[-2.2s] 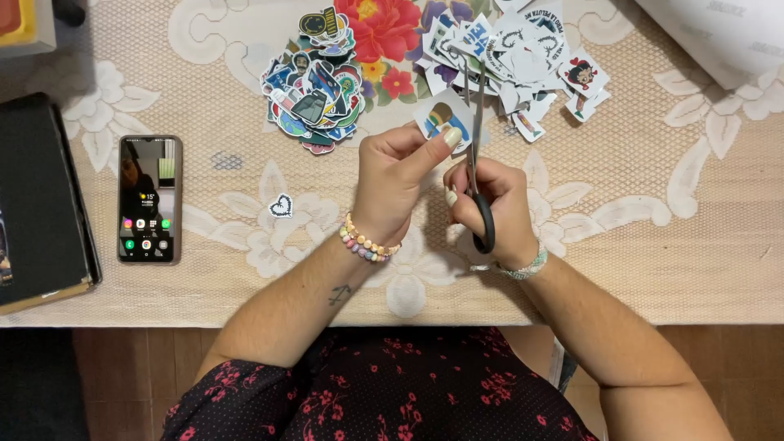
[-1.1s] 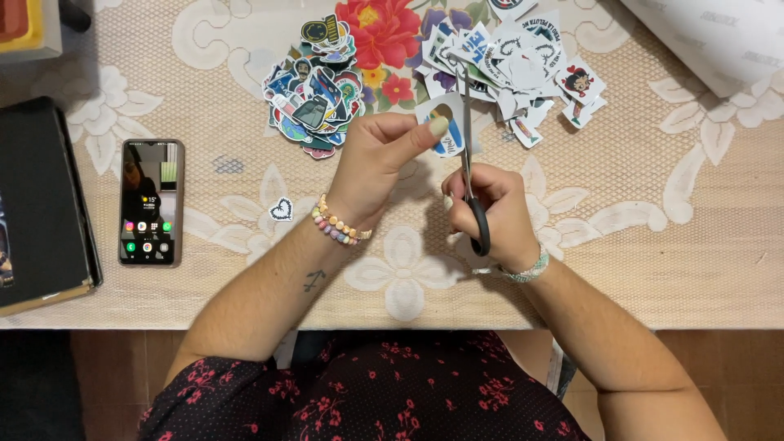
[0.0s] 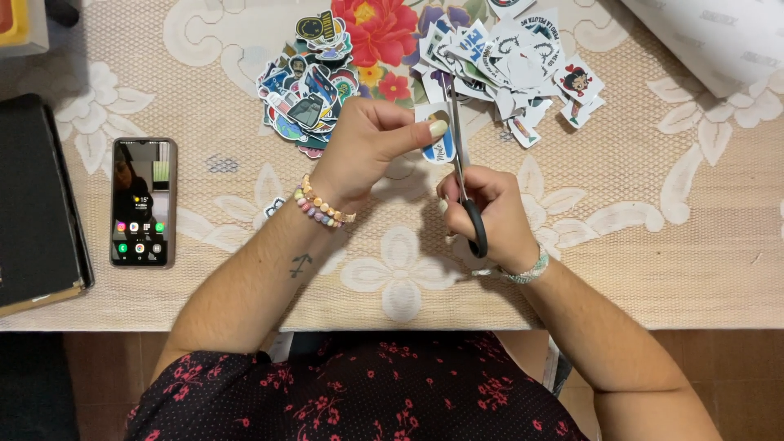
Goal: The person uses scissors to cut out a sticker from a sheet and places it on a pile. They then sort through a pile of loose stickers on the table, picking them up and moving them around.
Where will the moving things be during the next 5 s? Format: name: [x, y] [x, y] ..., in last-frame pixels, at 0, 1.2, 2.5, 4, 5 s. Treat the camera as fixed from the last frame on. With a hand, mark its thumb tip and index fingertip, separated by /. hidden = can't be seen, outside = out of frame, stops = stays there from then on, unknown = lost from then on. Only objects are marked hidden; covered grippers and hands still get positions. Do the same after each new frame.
blue and white mate cup sticker: [437, 137] [438, 146] [445, 158] [434, 159] [446, 155]
left hand: [434, 131]/[429, 136] [433, 144]/[429, 147] [440, 155]/[437, 158] [440, 160]/[436, 158] [456, 145]/[455, 150]
right hand: [442, 204]/[449, 205] [434, 198]/[437, 189] [441, 201]/[442, 191] [443, 205]/[441, 193] [440, 195]/[448, 186]

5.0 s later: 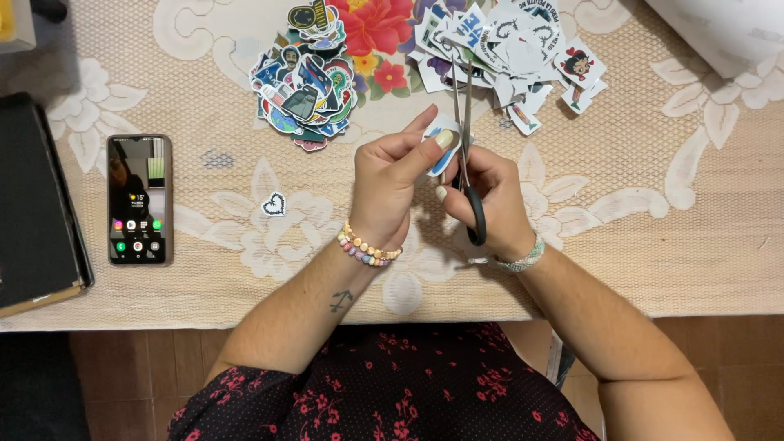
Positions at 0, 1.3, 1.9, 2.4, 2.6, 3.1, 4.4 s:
blue and white mate cup sticker: [441, 147] [430, 136] [432, 126] [429, 132] [428, 131] [426, 137] [425, 140]
left hand: [450, 136]/[450, 142] [443, 134]/[435, 130] [451, 126]/[451, 124] [447, 137]/[444, 136] [445, 138]/[440, 138] [443, 148]/[438, 141] [438, 156]/[435, 143]
right hand: [437, 188]/[444, 179] [441, 194]/[450, 187] [443, 186]/[450, 182] [438, 193]/[447, 188] [439, 196]/[448, 190] [436, 199]/[444, 192] [441, 201]/[446, 196]

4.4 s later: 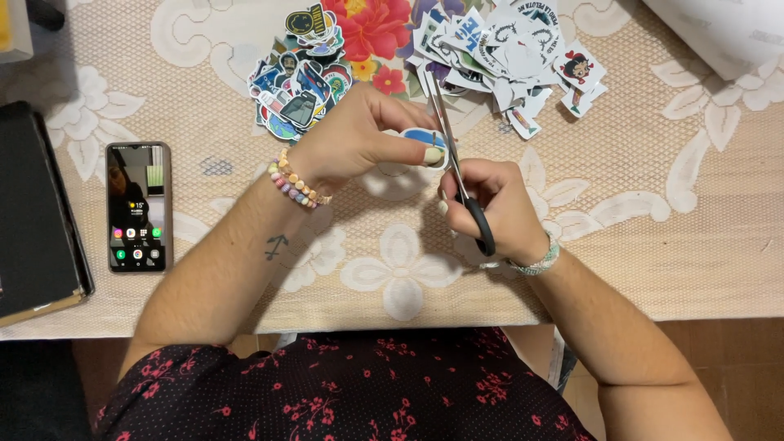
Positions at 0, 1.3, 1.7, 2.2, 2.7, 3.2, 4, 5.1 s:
black-handled scissors: [456, 172] [459, 176] [456, 175] [457, 175] [459, 172] [459, 172] [464, 164] [434, 168]
blue and white mate cup sticker: [424, 146] [428, 144] [427, 144] [428, 144] [433, 148] [430, 144] [426, 135] [297, 85]
left hand: [437, 162]/[434, 149] [441, 147]/[439, 146] [436, 150]/[433, 148] [442, 148]/[437, 147] [442, 150]/[438, 154] [442, 148]/[436, 147] [429, 139]/[427, 133] [371, 123]/[393, 103]
right hand: [441, 206]/[445, 201] [432, 204]/[441, 198] [437, 207]/[445, 203] [434, 205]/[444, 199] [432, 202]/[443, 196] [438, 202]/[451, 199] [445, 195]/[452, 192] [418, 195]/[427, 166]

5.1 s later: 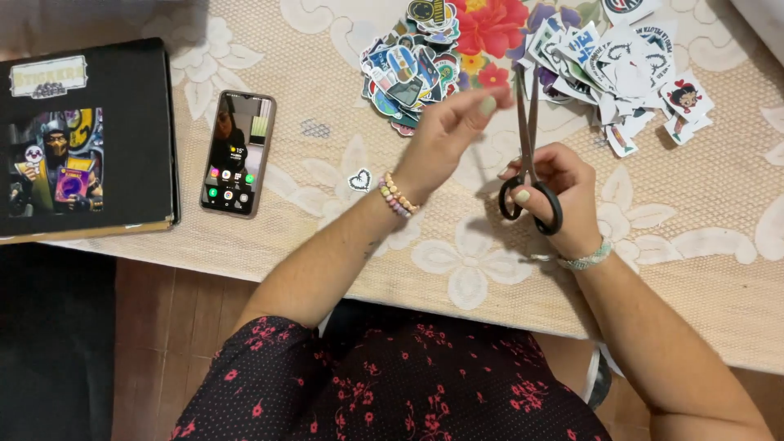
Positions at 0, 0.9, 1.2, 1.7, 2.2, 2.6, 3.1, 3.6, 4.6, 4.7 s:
black-handled scissors: [528, 165] [461, 158] [456, 159] [450, 163] [475, 163] [487, 173] [661, 179] [734, 138] [766, 101] [771, 98]
white paper offcut: hidden [536, 168] [588, 198] outside hidden hidden hidden hidden hidden hidden
left hand: [494, 106]/[513, 92] [472, 114]/[475, 139] [468, 118]/[472, 140] [469, 124]/[471, 142] [488, 126]/[492, 145] [515, 124]/[520, 142] [642, 75]/[640, 54] [619, 59]/[617, 46] [567, 157]/[560, 148] [636, 89]/[631, 92]
right hand: [508, 187]/[517, 163] [558, 159]/[579, 147] [605, 188]/[615, 178] outside [529, 223]/[535, 181] [462, 207]/[479, 169] [622, 191]/[656, 170] [705, 140]/[731, 123] [710, 107]/[771, 89] [718, 107]/[778, 84]

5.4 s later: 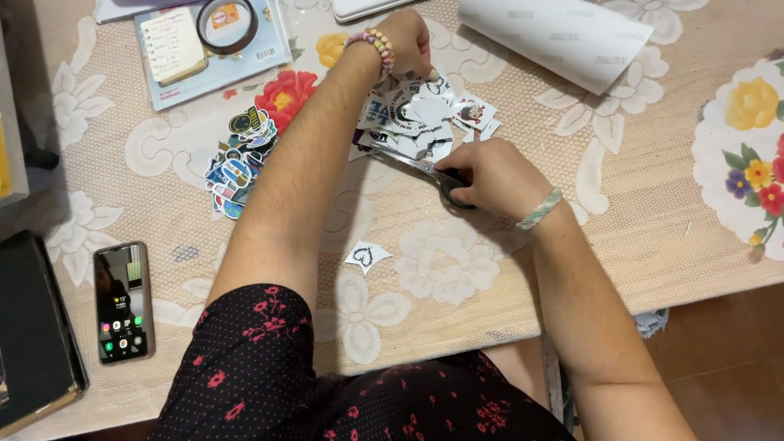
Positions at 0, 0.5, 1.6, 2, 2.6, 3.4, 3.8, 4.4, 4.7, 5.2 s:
black-handled scissors: [429, 172] [415, 182] stops
black outline heart sticker: hidden [398, 91] [355, 262] stops
black outline heart sticker: hidden hidden hidden hidden hidden [356, 223] [357, 242] [361, 251] stops
red lips sticker: hidden hidden hidden hidden [446, 63] [400, 191] [407, 253] [508, 170] [516, 158] hidden
left hand: [436, 79]/[420, 71] [394, 76]/[391, 66] [330, 180]/[334, 177] [330, 182]/[331, 180] [325, 179]/[329, 181] [339, 229]/[341, 213] [336, 244]/[343, 226] [359, 238]/[360, 230] [357, 236]/[362, 228] [348, 230]/[354, 225]
right hand: [452, 193]/[437, 171] [468, 103]/[455, 93] [375, 212]/[381, 210] [426, 122]/[424, 89] [421, 81]/[429, 75] [396, 195]/[388, 195] [416, 246]/[415, 273] [505, 176]/[512, 185] [519, 137]/[516, 140] [400, 92]/[418, 81]

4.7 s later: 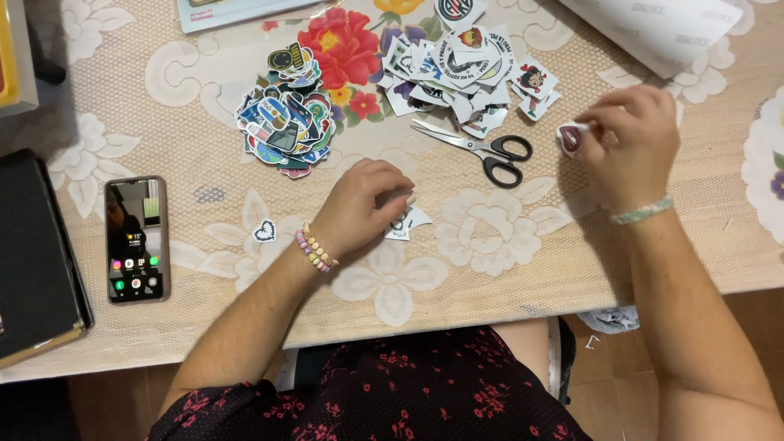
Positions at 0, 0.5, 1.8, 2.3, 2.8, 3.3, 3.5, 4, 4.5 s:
round portrait sticker with lettering: [469, 58] [462, 59] [469, 198] [498, 233] stops
flaming heart sticker: [472, 38] hidden [526, 127] [514, 144] [499, 151] [457, 187] [422, 195] [435, 189] [632, 143]
black outline heart sticker: hidden hidden hidden [487, 131] [469, 127] [406, 212] [400, 217] stops
black outline heart sticker: hidden hidden hidden hidden hidden [445, 204] [413, 213] [398, 215] [392, 212]
left hand: [407, 199]/[411, 191] [397, 192]/[403, 188] [456, 199]/[464, 166] [487, 146]/[484, 129] [478, 150]/[465, 135] [386, 214]/[394, 204] [383, 209]/[387, 196] [382, 221]/[392, 200] [417, 208]/[416, 202]
right hand: [584, 116]/[582, 118] [461, 53]/[482, 42] [534, 124]/[539, 101] [518, 145]/[526, 116] [494, 156]/[498, 138] [459, 193]/[461, 178] [426, 203]/[425, 191] [440, 192]/[439, 182] [629, 144]/[638, 134]

